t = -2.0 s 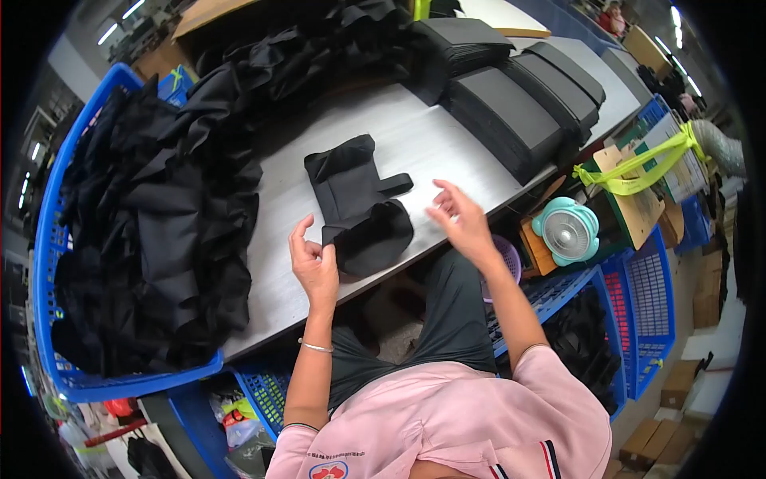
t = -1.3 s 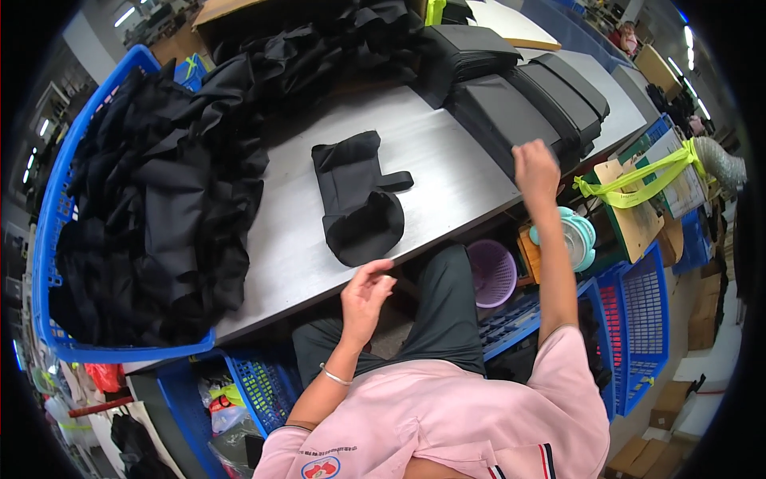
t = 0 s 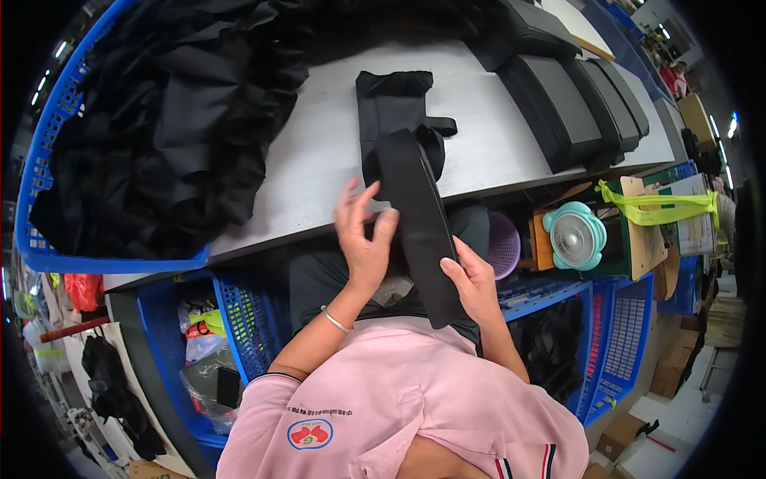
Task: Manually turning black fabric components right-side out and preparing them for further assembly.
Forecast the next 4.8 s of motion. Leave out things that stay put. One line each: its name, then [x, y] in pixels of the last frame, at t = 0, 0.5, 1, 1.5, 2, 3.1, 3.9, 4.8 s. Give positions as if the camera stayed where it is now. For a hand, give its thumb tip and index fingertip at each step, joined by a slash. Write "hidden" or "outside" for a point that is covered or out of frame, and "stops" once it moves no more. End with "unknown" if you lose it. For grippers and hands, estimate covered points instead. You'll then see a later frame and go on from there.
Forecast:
black fabric pouch with loop: [393, 110] [415, 120] [443, 150] [452, 154] [440, 158] [443, 153] [392, 198] [380, 239]
flat black insert panel: [419, 225] [431, 222] [429, 246] [442, 230] hidden hidden hidden hidden
left hand: [397, 213]/[379, 189] [405, 186]/[421, 169] [411, 238]/[400, 183] [413, 222]/[427, 185] [415, 232]/[425, 194] [402, 225]/[410, 235] [374, 219]/[376, 202] [370, 229]/[375, 218]
right hand: [445, 260]/[443, 235] [437, 218]/[437, 198] [455, 179]/[450, 164] [470, 186]/[457, 170] [467, 181]/[444, 166] [405, 223]/[409, 198] [390, 285]/[394, 282] [415, 217]/[425, 211]

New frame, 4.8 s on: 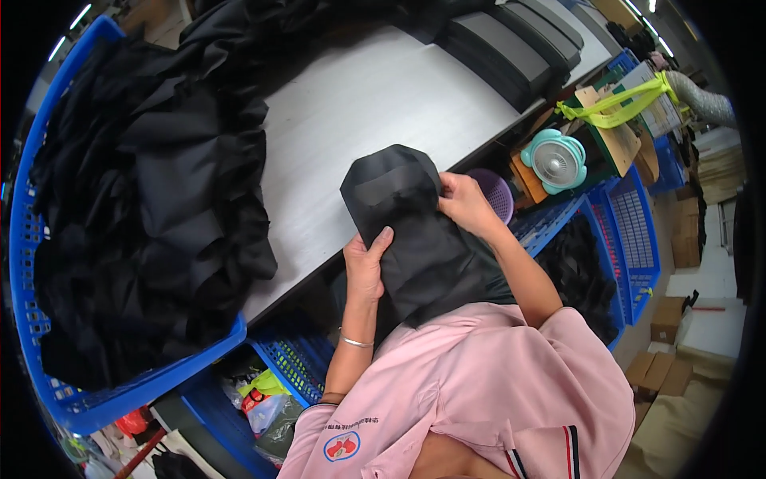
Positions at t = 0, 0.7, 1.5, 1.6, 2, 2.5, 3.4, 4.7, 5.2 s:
black fabric pouch with loop: [413, 234] [379, 195] [385, 170] [395, 174] [403, 186] [579, 265] hidden hidden hidden
black fabric pouch with loop: hidden hidden hidden hidden hidden hidden [172, 196] [455, 190] [341, 192]
left hand: [390, 230]/[388, 218] [376, 206]/[368, 197] [402, 178]/[403, 144] [402, 181]/[403, 142] [415, 188]/[395, 140] [424, 231]/[417, 211] [216, 257]/[192, 248] [457, 243]/[463, 237] [303, 150]/[308, 148]
right hand: [425, 202]/[429, 193] [438, 195]/[444, 183] [431, 202]/[425, 184] [432, 196]/[429, 183] [440, 225]/[432, 199] [576, 297]/[577, 293] [449, 208]/[442, 202] [394, 160]/[391, 160] [363, 235]/[354, 226]

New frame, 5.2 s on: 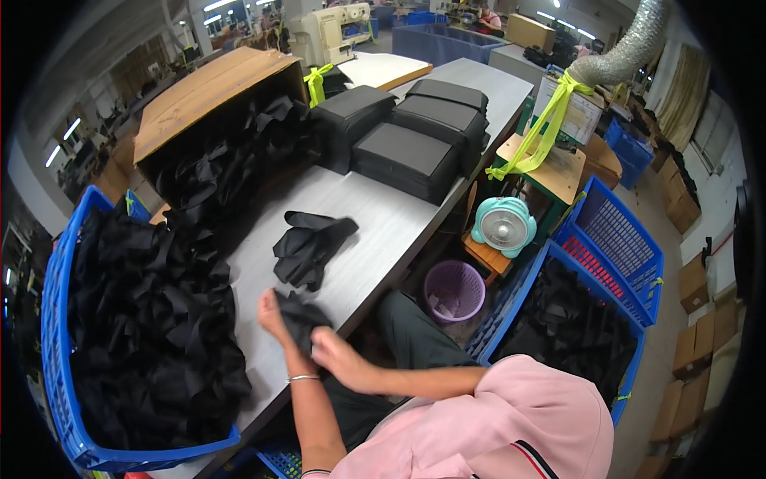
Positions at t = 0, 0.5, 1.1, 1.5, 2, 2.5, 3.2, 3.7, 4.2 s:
black fabric pouch with loop: [302, 321] [356, 323] [382, 361] [380, 387] [373, 342] [308, 399] [337, 385] [330, 388] [332, 343]
left hand: [268, 291]/[273, 289] [334, 318]/[332, 320] [336, 349]/[346, 341] [375, 395]/[380, 376] [367, 382]/[350, 337] [270, 321]/[264, 301] [336, 335]/[323, 318] [337, 362]/[327, 340] [330, 376]/[331, 348]
right hand: [318, 353]/[312, 347] [351, 334]/[351, 299] [343, 321]/[341, 318] [328, 353]/[328, 351] [331, 361]/[335, 369] [356, 375]/[358, 375] [345, 321]/[347, 302] [347, 335]/[339, 323] [306, 273]/[303, 277]

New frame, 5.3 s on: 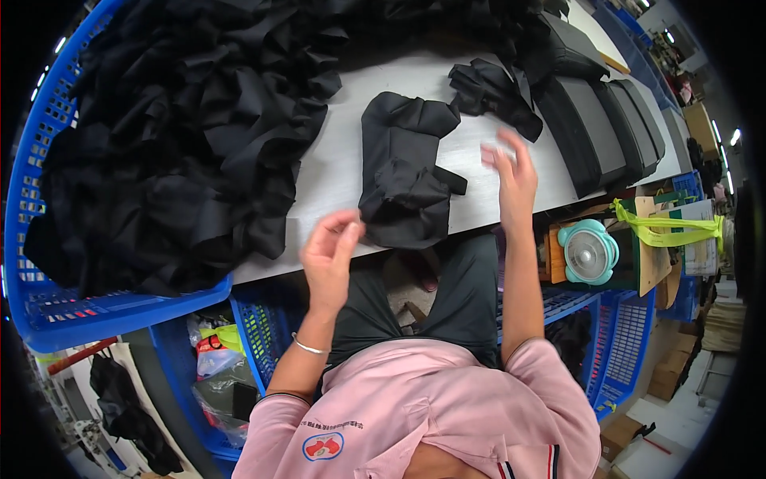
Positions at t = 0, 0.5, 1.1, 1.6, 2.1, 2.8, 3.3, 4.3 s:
black fabric pouch with loop: [405, 170] [439, 181] [469, 180] [440, 152] [428, 137] [425, 146] stops
flat black insert panel: [591, 126] [591, 126] [591, 126] [591, 126] [591, 126] [593, 119] [610, 108] [510, 282]
left hand: [358, 228]/[359, 210] [404, 178]/[418, 175] [454, 200]/[461, 193] [415, 174]/[415, 160] [388, 181]/[382, 165] [391, 208]/[365, 181] [475, 239]/[460, 199] [520, 332]/[507, 276]
right hand: [492, 150]/[493, 134] [477, 209]/[456, 197] [490, 216]/[482, 189] [480, 196]/[487, 192] [471, 203]/[474, 192] [580, 142]/[589, 137] [602, 169]/[607, 161] [506, 306]/[507, 285]

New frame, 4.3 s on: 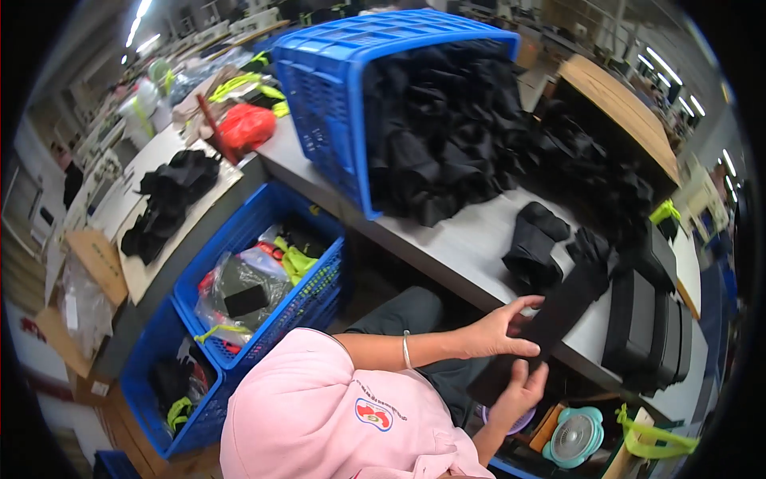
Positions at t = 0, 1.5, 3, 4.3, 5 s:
flat black insert panel: [541, 329] [470, 318] [443, 326] [382, 307] [409, 313]
bundle of black fabric pieces: [168, 204] [168, 204] [183, 197] [171, 243] [139, 195]
left hand: [536, 347]/[544, 316] outside [161, 157]/[142, 166] [150, 253]/[147, 247] [133, 211]/[136, 201]
right hand: [523, 361]/[531, 351] [458, 368]/[472, 361] [452, 364]/[462, 359] [400, 342]/[412, 332] [416, 346]/[429, 339]

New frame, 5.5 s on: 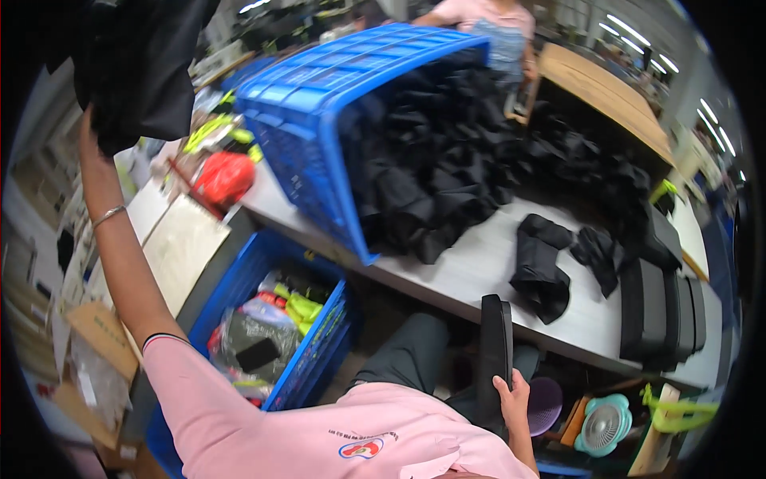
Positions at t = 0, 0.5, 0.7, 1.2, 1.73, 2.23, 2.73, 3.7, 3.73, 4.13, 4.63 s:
black fabric pouch with loop: [541, 266] [541, 266] [541, 266] [541, 266] [541, 266] [541, 266] [541, 266] [545, 261] [545, 264] [548, 283] [541, 310]
flat black insert panel: [494, 359] [499, 367] [499, 366] [505, 363] [508, 366] [509, 366] [504, 371] [524, 346] [522, 343] [510, 351] hidden
bundle of black fabric pieces: [138, 66] outside [505, 4] [533, 17] [531, 45] [580, 61] hidden hidden hidden hidden hidden
left hand: [96, 96]/[109, 91] outside outside [505, 4]/outside [509, 22]/[501, 16] [576, 50]/[549, 21] [602, 146]/[601, 135] [529, 293]/[533, 278] [531, 298]/[537, 281] [518, 333]/[532, 335] [503, 373]/[532, 363]
right hand: [496, 379]/[498, 375] [497, 386]/[501, 382] [495, 387]/[500, 382] [504, 386]/[506, 383] [507, 386]/[509, 384] [509, 382]/[509, 383] [503, 387]/[505, 381] [525, 375]/[540, 360] [525, 372]/[539, 357] [511, 364]/[524, 345] [528, 348]/[539, 332]

